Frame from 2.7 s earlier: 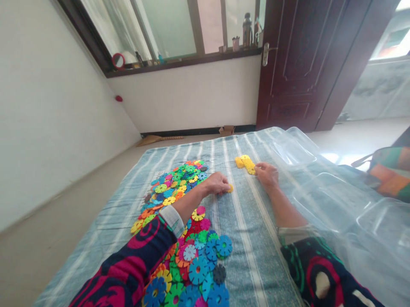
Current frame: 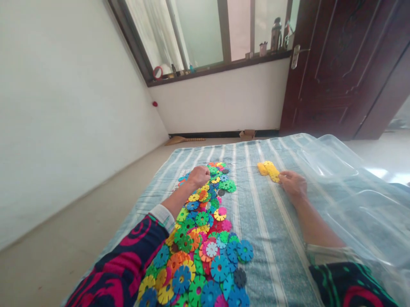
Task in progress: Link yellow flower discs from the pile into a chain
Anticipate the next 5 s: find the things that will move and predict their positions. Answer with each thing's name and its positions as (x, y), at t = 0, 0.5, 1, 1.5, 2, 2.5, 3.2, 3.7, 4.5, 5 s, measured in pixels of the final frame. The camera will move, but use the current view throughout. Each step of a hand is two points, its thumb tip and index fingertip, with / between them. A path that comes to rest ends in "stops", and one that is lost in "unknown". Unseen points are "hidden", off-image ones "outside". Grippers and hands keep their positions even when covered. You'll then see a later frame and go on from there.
left hand: (207, 178)/(209, 181) (196, 189)/(196, 192) (206, 195)/(207, 196) (223, 191)/(230, 187) (224, 192)/(229, 187) (232, 194)/(234, 185) (229, 189)/(231, 185) (231, 188)/(231, 187) (251, 170)/(250, 169) (250, 173)/(249, 170)

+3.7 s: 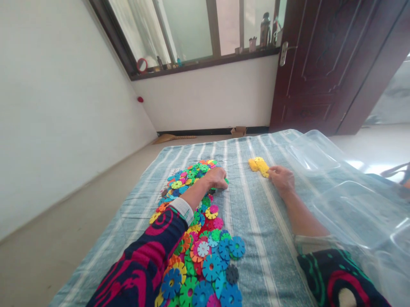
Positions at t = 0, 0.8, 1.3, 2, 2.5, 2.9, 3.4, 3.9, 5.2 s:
green flower disc: (227, 181) hidden hidden hidden (245, 161) stops
green flower disc: hidden hidden hidden hidden hidden hidden hidden (202, 173) (241, 160)
left hand: (223, 186)/(223, 186) (242, 167)/(242, 166) (241, 170)/(240, 167) (241, 169)/(239, 166) (242, 167)/(243, 166) (242, 168)/(243, 163) (207, 165)/(206, 163) (204, 172)/(203, 171) (239, 166)/(238, 165)

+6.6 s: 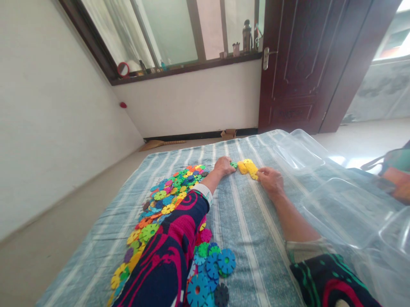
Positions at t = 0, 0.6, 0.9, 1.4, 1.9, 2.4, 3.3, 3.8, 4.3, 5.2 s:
pile of multicolored flower discs: (171, 229) (171, 229) (171, 229) (171, 229) (171, 229) (171, 229) (171, 229) (147, 296) (156, 275) (168, 252)
left hand: (233, 171)/(232, 168) (204, 176)/(205, 177) (191, 188)/(192, 189) (194, 189)/(194, 188) (193, 190)/(195, 190) (191, 192)/(194, 190) outside outside outside/(192, 287) (185, 246)/(190, 227)

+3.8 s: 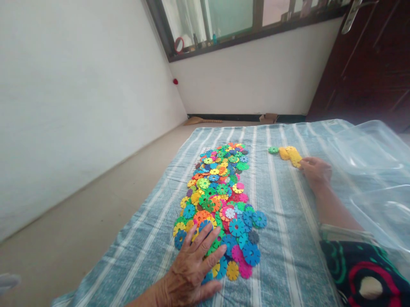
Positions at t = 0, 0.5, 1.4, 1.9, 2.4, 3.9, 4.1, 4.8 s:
green flower disc: hidden hidden (235, 185) (240, 228) stops
pile of multicolored flower discs: (217, 203) (215, 199) (216, 193) (217, 190) (217, 188) (212, 187) stops
left hand: (218, 286)/(227, 250) (221, 238)/(228, 219) (223, 196)/(227, 185) (224, 179)/(227, 170) (232, 176)/(231, 168) (280, 255)/(278, 244) (287, 258)/(283, 246) (218, 172)/(221, 173)
right hand: (302, 163)/(299, 162) (300, 162)/(299, 163) (298, 162)/(297, 163) (298, 162)/(296, 162) (298, 162)/(296, 163) (298, 163)/(296, 163) (297, 164)/(296, 163) (299, 173)/(297, 170)

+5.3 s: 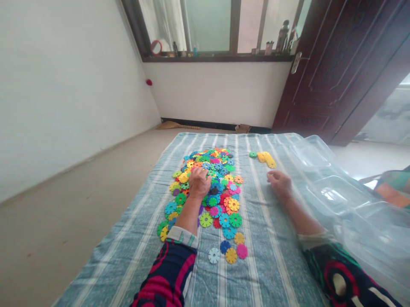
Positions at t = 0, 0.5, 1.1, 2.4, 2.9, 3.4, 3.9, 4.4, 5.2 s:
green flower disc: (235, 220) (234, 218) (253, 158) (252, 154) (252, 154) (252, 154) hidden hidden hidden
green flower disc: hidden hidden hidden hidden (212, 172) (228, 158) (253, 156) stops
right hand: (267, 174)/(266, 175) (236, 224)/(234, 216) (254, 157)/(255, 159) (239, 164)/(237, 165) (212, 175)/(213, 173) (230, 159)/(229, 162) (257, 153)/(256, 157) (254, 153)/(253, 156) (222, 172)/(220, 168)

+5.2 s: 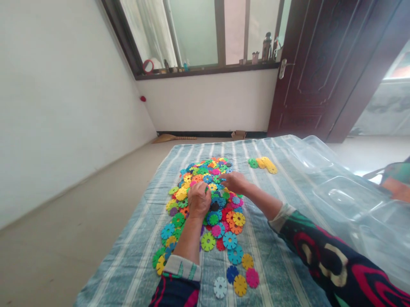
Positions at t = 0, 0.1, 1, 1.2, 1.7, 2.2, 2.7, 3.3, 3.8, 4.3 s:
green flower disc: (224, 180) (220, 181) (249, 162) (253, 162) (253, 161) (253, 163) (253, 163) (253, 163) (253, 163) hidden
green flower disc: (206, 190) (206, 190) (206, 189) (206, 189) (206, 189) (205, 189) (203, 187) (201, 184) (206, 180) (248, 163)
left hand: (208, 189)/(210, 187) (208, 189)/(210, 187) (208, 188)/(210, 186) (208, 188)/(209, 186) (208, 188)/(208, 185) (207, 188)/(209, 185) (204, 185)/(206, 184) (197, 183)/(198, 182) stops
right hand: (222, 183)/(220, 179) (219, 184)/(219, 180) (250, 160)/(249, 163) (257, 161)/(257, 165) (254, 161)/(253, 162) (227, 182)/(226, 186) (213, 191)/(212, 189) (203, 189)/(203, 185) (205, 186)/(205, 186) (251, 161)/(249, 162)

